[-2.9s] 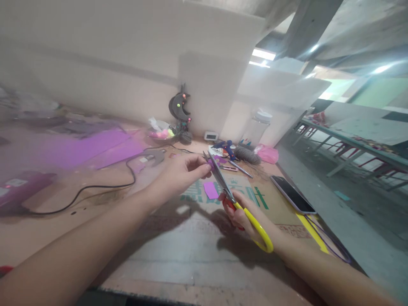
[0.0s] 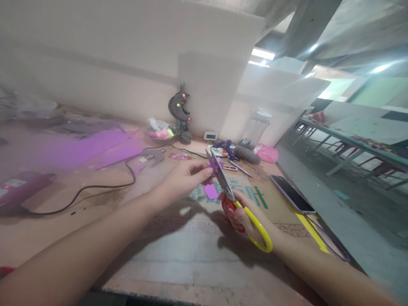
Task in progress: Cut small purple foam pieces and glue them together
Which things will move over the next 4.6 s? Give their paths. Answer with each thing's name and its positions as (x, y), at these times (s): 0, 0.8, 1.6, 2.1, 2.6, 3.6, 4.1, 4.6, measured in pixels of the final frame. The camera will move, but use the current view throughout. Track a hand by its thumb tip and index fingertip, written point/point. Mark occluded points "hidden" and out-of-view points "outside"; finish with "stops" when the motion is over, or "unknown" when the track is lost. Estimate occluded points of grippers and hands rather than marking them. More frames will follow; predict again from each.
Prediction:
yellow and red handled scissors: (233, 199) (233, 198) (233, 199) (233, 199) (232, 198) (241, 190) (232, 182) (230, 180)
tiny purple foam piece: (214, 168) (210, 165) (209, 163) (208, 162) (207, 160) (221, 191) hidden hidden
left hand: (215, 170)/(211, 181) (211, 165)/(209, 174) (209, 162)/(206, 172) (209, 160)/(206, 169) (209, 159)/(205, 168) (221, 190)/(217, 201) unknown

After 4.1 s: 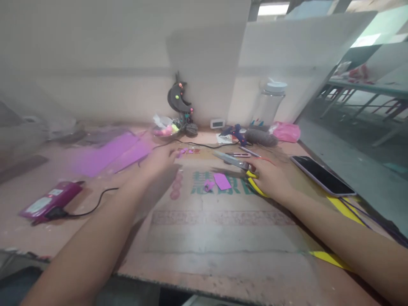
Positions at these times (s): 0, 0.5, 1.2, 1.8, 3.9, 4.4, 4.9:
small purple foam rectangle: (222, 181) (222, 181) (222, 181) (222, 181) (236, 166) (220, 114) (214, 122)

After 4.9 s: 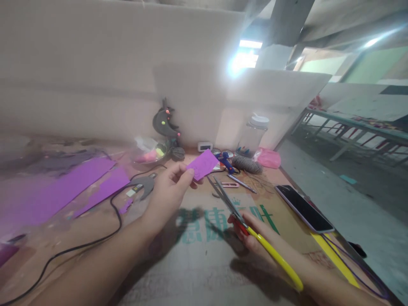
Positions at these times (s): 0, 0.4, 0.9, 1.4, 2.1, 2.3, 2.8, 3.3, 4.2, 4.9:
yellow and red handled scissors: (242, 222) (244, 224) (244, 223) (243, 221) (244, 227) (244, 229) stops
small purple foam rectangle: (203, 165) (222, 185) (221, 184) (217, 186) (210, 185) (212, 187) (213, 191) stops
left hand: (195, 170)/(193, 181) (211, 190)/(208, 199) (212, 189)/(210, 198) (209, 184)/(209, 194) (210, 185)/(207, 191) (211, 188)/(207, 194) (214, 194)/(208, 198) (215, 193)/(208, 198) (215, 193)/(209, 197) (212, 196)/(208, 200)
right hand: (248, 241)/(230, 228) (249, 241)/(229, 227) (247, 234)/(232, 229) (245, 230)/(231, 225) (253, 244)/(232, 230) (256, 249)/(231, 233) (253, 248)/(229, 231) (248, 248)/(231, 234) (254, 248)/(232, 233) (252, 249)/(233, 237)

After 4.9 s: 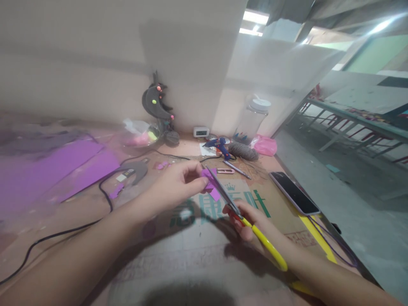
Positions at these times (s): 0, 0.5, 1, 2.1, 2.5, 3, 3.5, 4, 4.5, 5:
left hand: (208, 181)/(204, 185) (207, 182)/(202, 187) (217, 181)/(216, 192) (217, 177)/(216, 186) (216, 177)/(215, 186) (214, 176)/(213, 185) (211, 173)/(206, 183) (213, 174)/(207, 181) (217, 183)/(211, 192) (217, 182)/(209, 191)
right hand: (247, 232)/(228, 221) (248, 235)/(226, 219) (251, 231)/(226, 217) (249, 230)/(227, 216) (249, 230)/(227, 216) (247, 230)/(226, 216) (245, 231)/(226, 216) (248, 231)/(227, 219) (257, 240)/(223, 217) (252, 236)/(222, 217)

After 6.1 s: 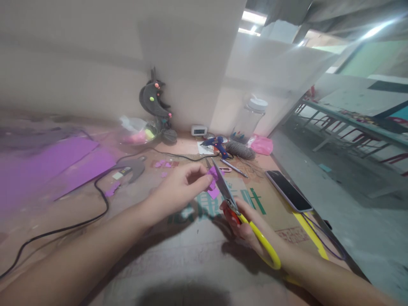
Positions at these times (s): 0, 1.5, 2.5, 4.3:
small purple foam rectangle: (212, 177) (209, 177) (217, 177) (219, 182)
left hand: (213, 177)/(209, 186) (210, 177)/(205, 187) (219, 180)/(214, 193) (220, 183)/(218, 196)
right hand: (246, 229)/(222, 214) (227, 227)/(223, 212) (245, 226)/(223, 212) (247, 230)/(222, 214)

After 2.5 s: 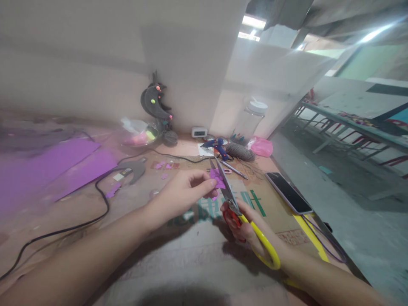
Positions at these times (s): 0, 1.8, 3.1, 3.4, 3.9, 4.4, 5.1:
left hand: (219, 181)/(214, 194) (220, 185)/(218, 198) (210, 180)/(208, 189) (209, 177)/(205, 188) (216, 177)/(208, 184) (221, 186)/(215, 192) (217, 180)/(212, 189)
right hand: (245, 228)/(223, 214) (247, 232)/(222, 215) (246, 232)/(222, 216) (243, 234)/(222, 218) (246, 228)/(222, 214) (252, 234)/(222, 214) (248, 233)/(222, 214)

